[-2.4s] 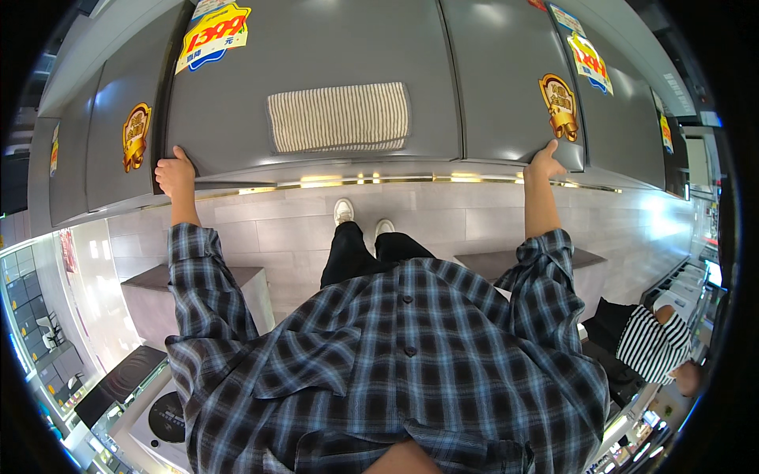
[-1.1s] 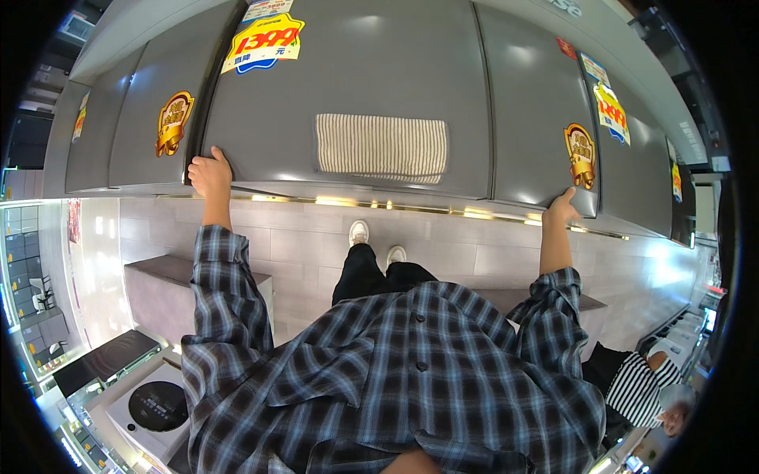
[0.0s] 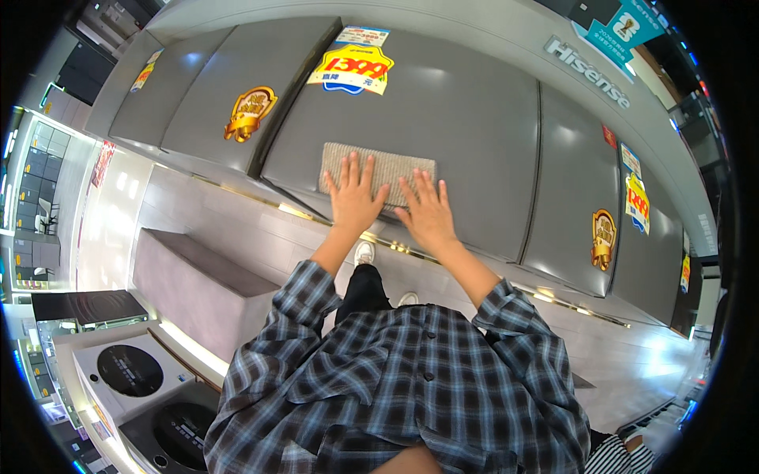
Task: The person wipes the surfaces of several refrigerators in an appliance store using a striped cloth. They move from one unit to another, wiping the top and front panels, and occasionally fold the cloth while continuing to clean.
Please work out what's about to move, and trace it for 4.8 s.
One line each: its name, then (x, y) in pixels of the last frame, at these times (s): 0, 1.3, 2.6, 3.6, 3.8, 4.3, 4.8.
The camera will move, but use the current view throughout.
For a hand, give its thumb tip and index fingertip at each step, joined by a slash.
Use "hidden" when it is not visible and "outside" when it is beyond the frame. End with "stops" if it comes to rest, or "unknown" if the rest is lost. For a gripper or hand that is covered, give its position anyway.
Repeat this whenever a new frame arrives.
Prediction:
striped cloth: (379, 173) (364, 80) (367, 74) (321, 165) (327, 169) (332, 170) (336, 171)
left hand: (386, 187)/(369, 157) (368, 83)/(360, 65) (370, 77)/(361, 58) (326, 178)/(311, 151) (331, 184)/(316, 155) (328, 201)/(321, 157) (300, 187)/(312, 163)
right hand: (398, 210)/(403, 179) (376, 91)/(384, 80) (377, 86)/(383, 71) (337, 191)/(338, 166) (344, 197)/(343, 172) (356, 202)/(349, 174) (367, 199)/(359, 180)

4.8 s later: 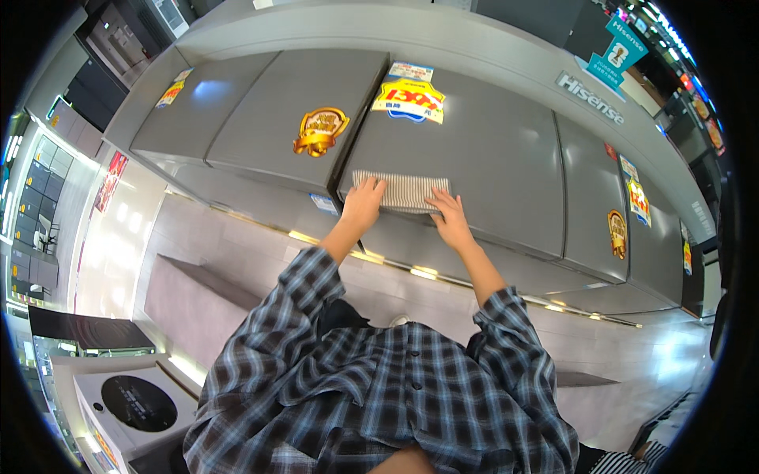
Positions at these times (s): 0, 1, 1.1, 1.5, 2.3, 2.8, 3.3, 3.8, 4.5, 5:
striped cloth: (401, 191) (308, 159) (310, 158) (313, 155) (331, 122) (340, 100) (352, 76) (350, 70) (348, 62) (327, 63)
left hand: (370, 204)/(383, 182) (306, 173)/(299, 146) (307, 171)/(301, 144) (310, 167)/(306, 140) (326, 133)/(323, 112) (332, 108)/(330, 90) (340, 90)/(337, 77) unknown
right hand: (435, 215)/(428, 197) (311, 183)/(327, 161) (311, 182)/(327, 161) (311, 178)/(330, 157) (328, 143)/(349, 126) (338, 116)/(357, 102) (352, 89)/(370, 78) unknown

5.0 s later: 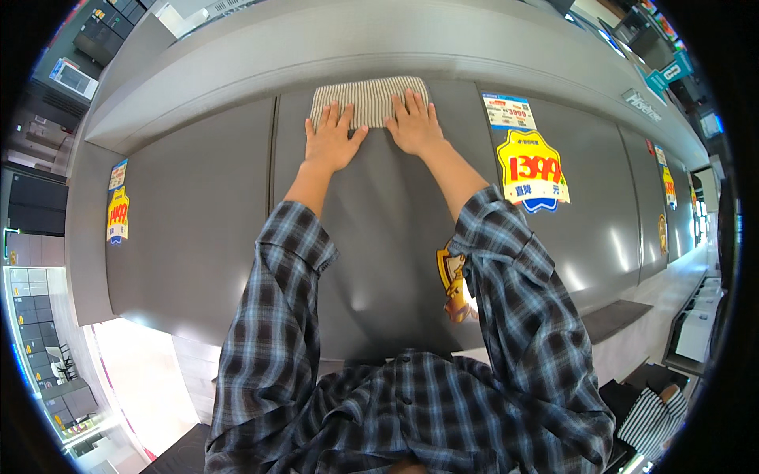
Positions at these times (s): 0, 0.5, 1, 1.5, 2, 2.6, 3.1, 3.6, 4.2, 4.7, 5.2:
striped cloth: (370, 103) (372, 140) (377, 210) (351, 268) (389, 276) (422, 294) (409, 287) (380, 287) (461, 275) (485, 261) (482, 260)
left hand: (365, 129)/(347, 105) (370, 175)/(356, 144) (376, 253)/(364, 218) (355, 299)/(345, 261) (374, 297)/(369, 260) (409, 308)/(405, 295) (391, 295)/(388, 282) (375, 294)/(374, 291) (458, 282)/(465, 277) (480, 273)/(493, 270) (471, 272)/(486, 270)

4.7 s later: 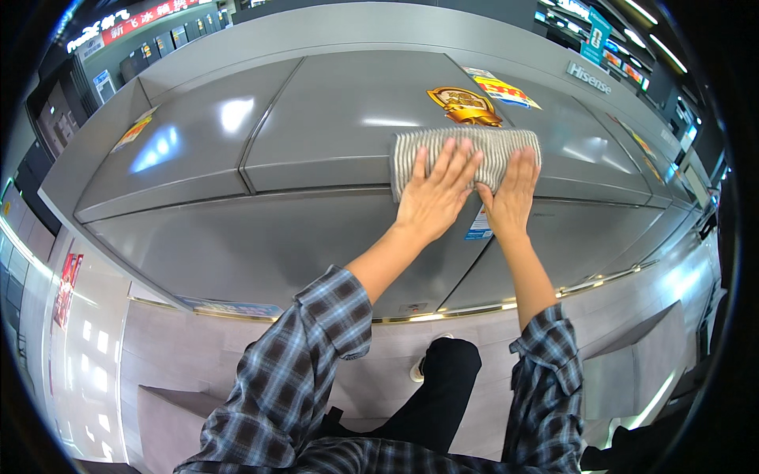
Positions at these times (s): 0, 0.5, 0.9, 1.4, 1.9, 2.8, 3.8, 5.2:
striped cloth: (466, 161) (469, 191) (453, 193) (417, 195) (381, 198) (398, 195) (457, 204) (438, 268)
left hand: (467, 193)/(478, 155) (459, 218)/(476, 189) (438, 220)/(456, 191) (405, 221)/(418, 193) (367, 221)/(375, 196) (396, 215)/(392, 182) (441, 225)/(462, 203) (397, 296)/(416, 282)
right hand: (477, 183)/(513, 150) (484, 209)/(509, 182) (472, 211)/(496, 183) (439, 214)/(461, 185) (405, 219)/(416, 186) (429, 212)/(431, 184) (484, 220)/(505, 195) (460, 268)/(481, 266)

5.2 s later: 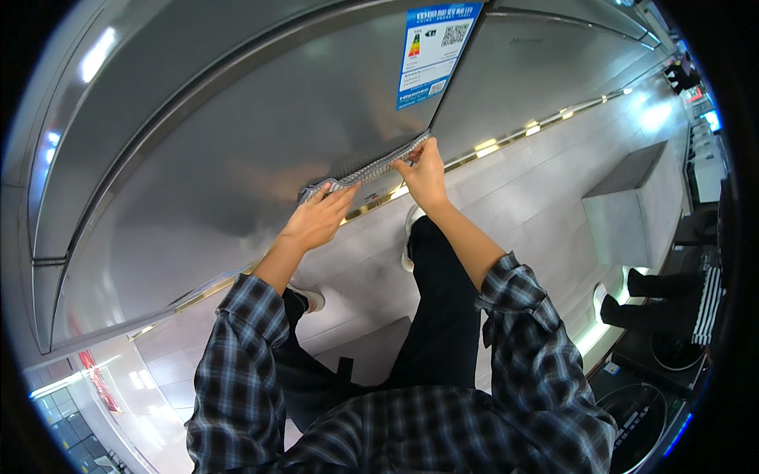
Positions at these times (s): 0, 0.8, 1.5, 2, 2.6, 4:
striped cloth: (365, 171) (366, 174) (271, 124) (267, 129) (291, 166) (309, 193)
left hand: (334, 217)/(349, 194) (319, 222)/(331, 198) (257, 178)/(251, 138) (246, 173)/(230, 143) (235, 179)/(244, 176) (256, 215)/(259, 207)
right hand: (391, 162)/(416, 152) (385, 167)/(407, 162) (329, 115)/(346, 90) (327, 95)/(331, 78) (343, 129)/(344, 133) (355, 174)/(352, 169)

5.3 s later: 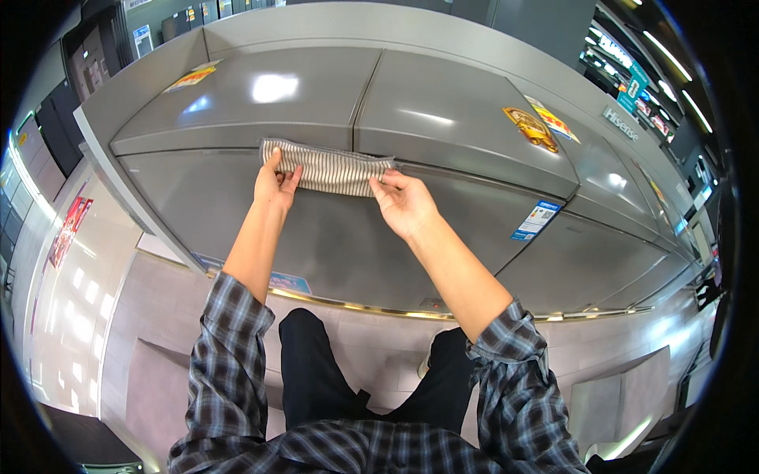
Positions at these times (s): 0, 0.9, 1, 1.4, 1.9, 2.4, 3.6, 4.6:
striped cloth: (328, 169) (341, 108) (341, 107) (344, 105) (345, 105) (321, 105) (340, 121) (271, 130)
left hand: (277, 149)/(283, 155) (338, 115)/(337, 104) (336, 111)/(336, 100) (333, 113)/(331, 95) (341, 111)/(338, 93) (370, 113)/(355, 94) (348, 134)/(339, 108) (265, 139)/(273, 114)
right hand: (385, 176)/(386, 170) (360, 129)/(385, 105) (355, 120)/(379, 99) (359, 118)/(384, 101) (363, 117)/(388, 101) (381, 113)/(371, 92) (355, 135)/(366, 116) (274, 138)/(298, 117)

